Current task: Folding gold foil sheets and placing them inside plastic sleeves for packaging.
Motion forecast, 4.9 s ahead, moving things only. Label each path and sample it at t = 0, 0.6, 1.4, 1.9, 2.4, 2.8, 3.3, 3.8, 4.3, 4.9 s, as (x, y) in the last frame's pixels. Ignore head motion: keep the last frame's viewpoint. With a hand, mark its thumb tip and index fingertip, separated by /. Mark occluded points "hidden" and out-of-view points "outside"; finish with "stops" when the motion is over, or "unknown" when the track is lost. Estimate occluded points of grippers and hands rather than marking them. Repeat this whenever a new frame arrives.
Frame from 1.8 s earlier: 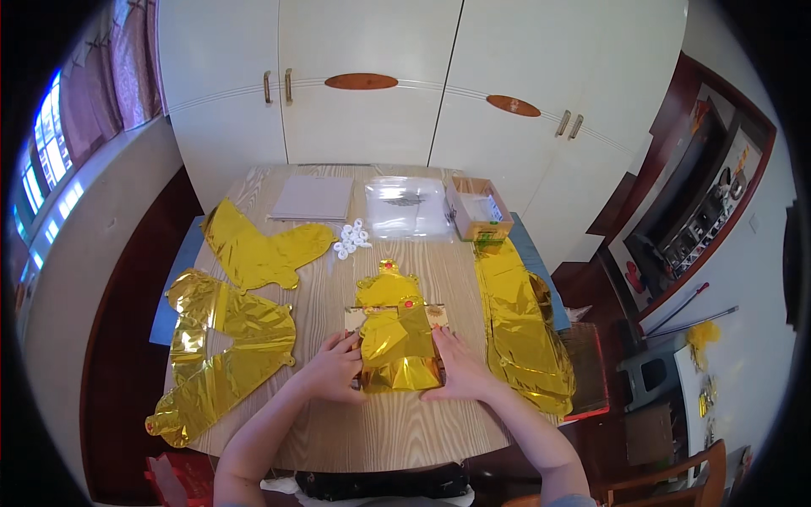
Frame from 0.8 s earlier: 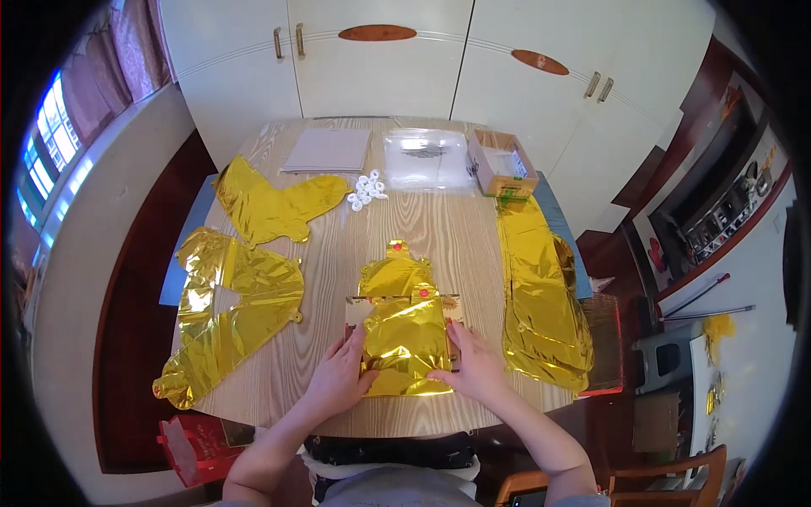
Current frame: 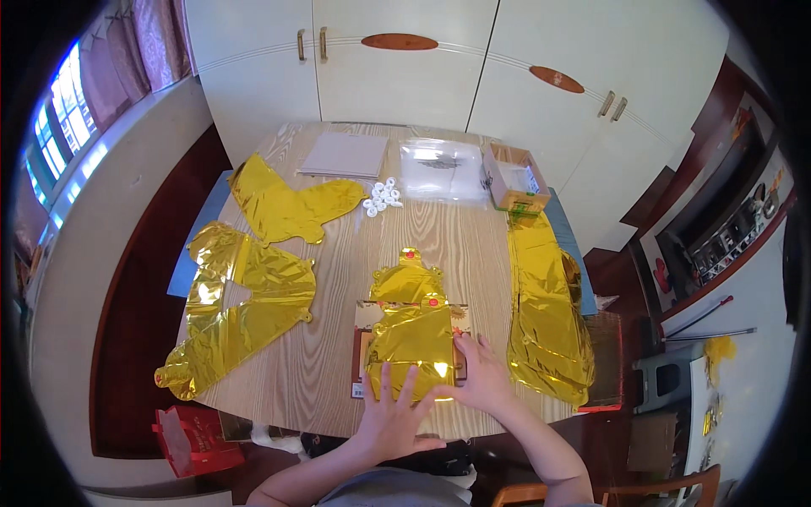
FALL printed card with grey back: (411, 351) (411, 351) (417, 347) (466, 287) (503, 290) stops
right hand: (436, 383)/(460, 339) (442, 360)/(459, 304) (442, 304)/(457, 297) (513, 260)/(509, 253) (475, 297)/(483, 286) (436, 328)/(452, 310) (438, 316)/(444, 325) (441, 318)/(442, 318) (435, 323)/(435, 310) (417, 346)/(416, 310)

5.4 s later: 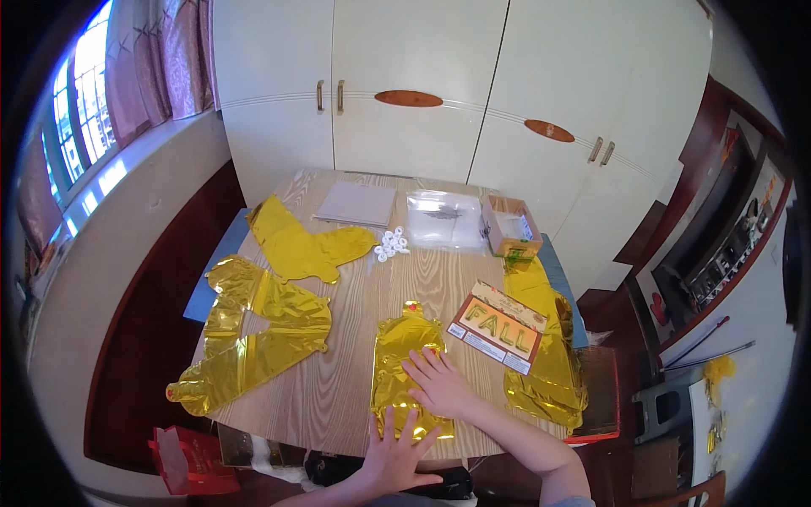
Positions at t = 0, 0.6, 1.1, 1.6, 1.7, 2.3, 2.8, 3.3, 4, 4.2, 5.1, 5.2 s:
gold foil balloon sheet: (408, 374) (411, 376) (411, 378) (411, 378) (411, 378) (411, 378) (411, 378) (409, 348) (409, 345) (408, 348) (406, 401) (406, 399)
FALL printed card with grey back: (498, 327) (498, 327) (499, 327) (497, 326) (496, 325) (437, 411) (410, 423) stops
left hand: (441, 477)/(439, 430) (437, 482)/(436, 438) (436, 483)/(438, 437) (438, 477)/(430, 430) (439, 476)/(428, 428) (334, 411)/(324, 372) (400, 450)/(409, 425) (413, 453)/(417, 419) (413, 457)/(421, 418) (412, 466)/(421, 419) (408, 465)/(408, 425) (412, 463)/(410, 423)
right hand: (411, 390)/(408, 361) (383, 387)/(374, 360) (481, 318)/(493, 283) (503, 328)/(513, 292) (505, 324)/(516, 294) (465, 457)/(444, 444) (420, 474)/(406, 461) (441, 359)/(445, 335) (427, 351)/(433, 323) (429, 361)/(426, 351) (447, 409)/(429, 401) (447, 411)/(429, 403)

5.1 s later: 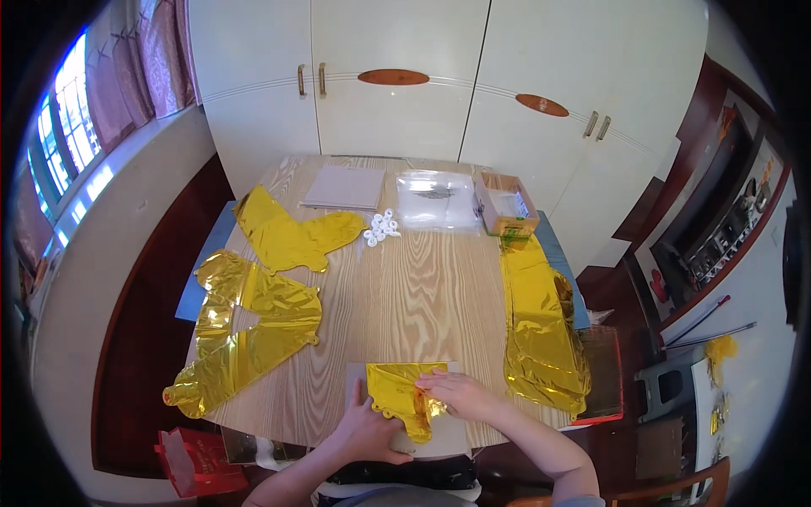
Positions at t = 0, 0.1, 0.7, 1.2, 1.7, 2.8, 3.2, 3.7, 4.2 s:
gold foil balloon sheet: (403, 390) (403, 389) (415, 389) (411, 397) (405, 393) (404, 407) stops
left hand: (407, 458)/(406, 415) (411, 456)/(408, 413) (412, 406)/(404, 366) (414, 419)/(405, 369) (381, 401)/(373, 357) unknown
right hand: (446, 398)/(426, 390) (446, 399)/(426, 392) (436, 402)/(426, 391) (414, 398)/(417, 359) (419, 419)/(432, 364) (413, 434)/(416, 389) (416, 404)/(417, 383) (422, 392)/(421, 387) (420, 433)/(419, 388)

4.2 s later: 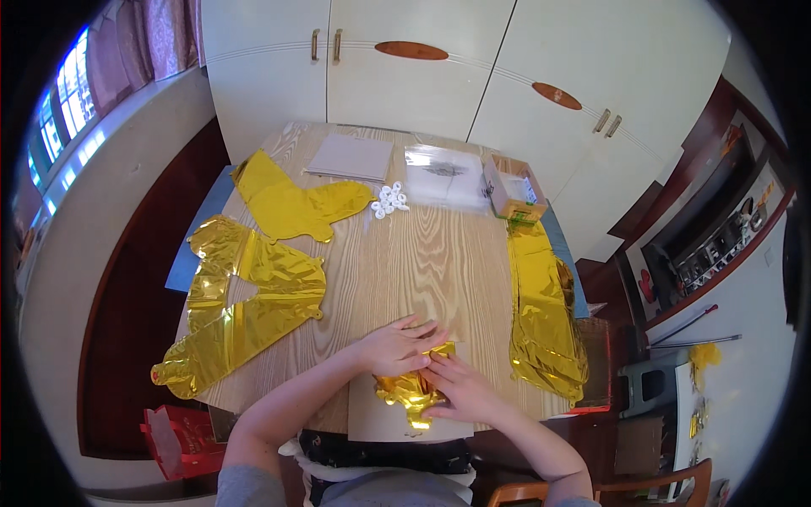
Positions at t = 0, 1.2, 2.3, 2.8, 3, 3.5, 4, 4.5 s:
gold foil balloon sheet: (411, 383) (417, 380) (415, 380) (413, 380) (414, 380) (411, 380) (414, 371) (407, 362)
left hand: (429, 364)/(446, 333) (431, 365)/(446, 334) (427, 358)/(445, 341) (428, 354)/(442, 343) (428, 357)/(441, 343) (428, 357)/(444, 342) (414, 338)/(425, 314) (429, 423)/(425, 379)
right hand: (424, 415)/(424, 369) (440, 395)/(437, 381) (429, 368)/(435, 359) (424, 372)/(428, 350) (432, 366)/(432, 351) stops

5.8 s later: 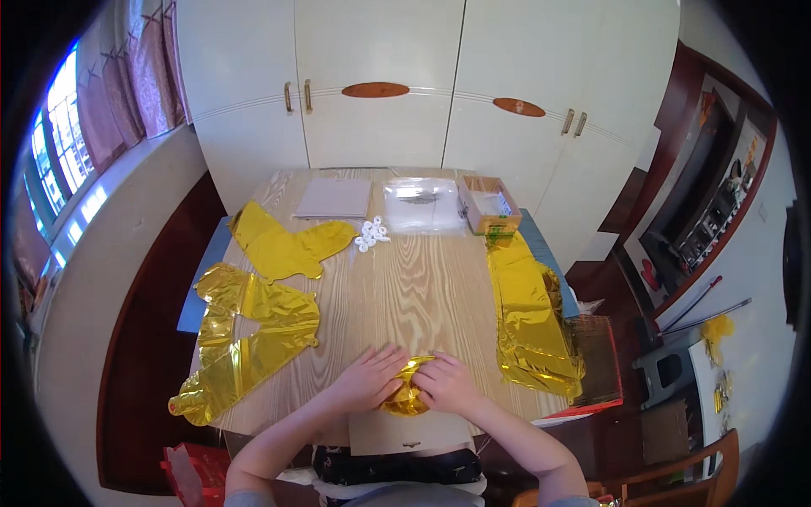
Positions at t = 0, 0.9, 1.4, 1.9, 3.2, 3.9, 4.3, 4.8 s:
FALL printed card with grey back: (408, 411) (407, 406) (406, 405) (406, 405) (406, 405) (408, 405) (471, 441) (555, 340)
left hand: (397, 382)/(406, 357) (412, 403)/(423, 376) (411, 410)/(426, 391) (410, 422)/(421, 392) (389, 388)/(404, 362) (416, 393)/(431, 371) (417, 400)/(433, 375) (419, 410)/(423, 376)
right hand: (421, 389)/(417, 379) (423, 447)/(416, 431) (430, 421)/(428, 398) (420, 386)/(424, 359) (427, 389)/(424, 357) (414, 444)/(403, 424) (513, 455)/(500, 446) (585, 369)/(582, 358)

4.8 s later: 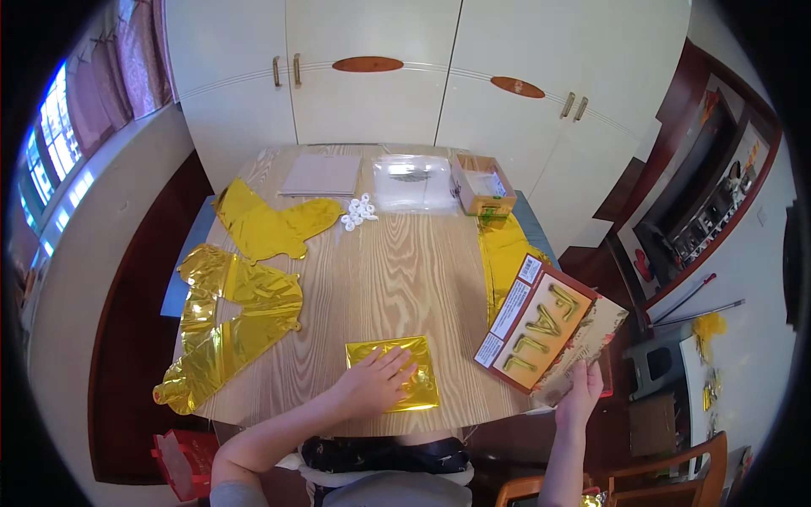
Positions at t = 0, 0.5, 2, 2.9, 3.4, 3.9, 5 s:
gold foil balloon sheet: (393, 374) (392, 405) (389, 382) (389, 385) (386, 385) (370, 404) (336, 370)
FALL printed card with grey back: (550, 331) (510, 344) (391, 388) (391, 388) (391, 388) (382, 406) (350, 364)
left hand: (407, 398)/(411, 363) (392, 441)/(409, 412) (370, 377)/(377, 377) (376, 427)/(373, 362) (360, 419)/(350, 353) (341, 446)/(348, 453) (327, 405)/(331, 420)
right hand: (581, 363)/(578, 351) (549, 358)/(550, 340) (413, 393)/(412, 356) (409, 415)/(407, 358) (413, 421)/(412, 352) (403, 435)/(389, 368) (416, 236)/(416, 217)

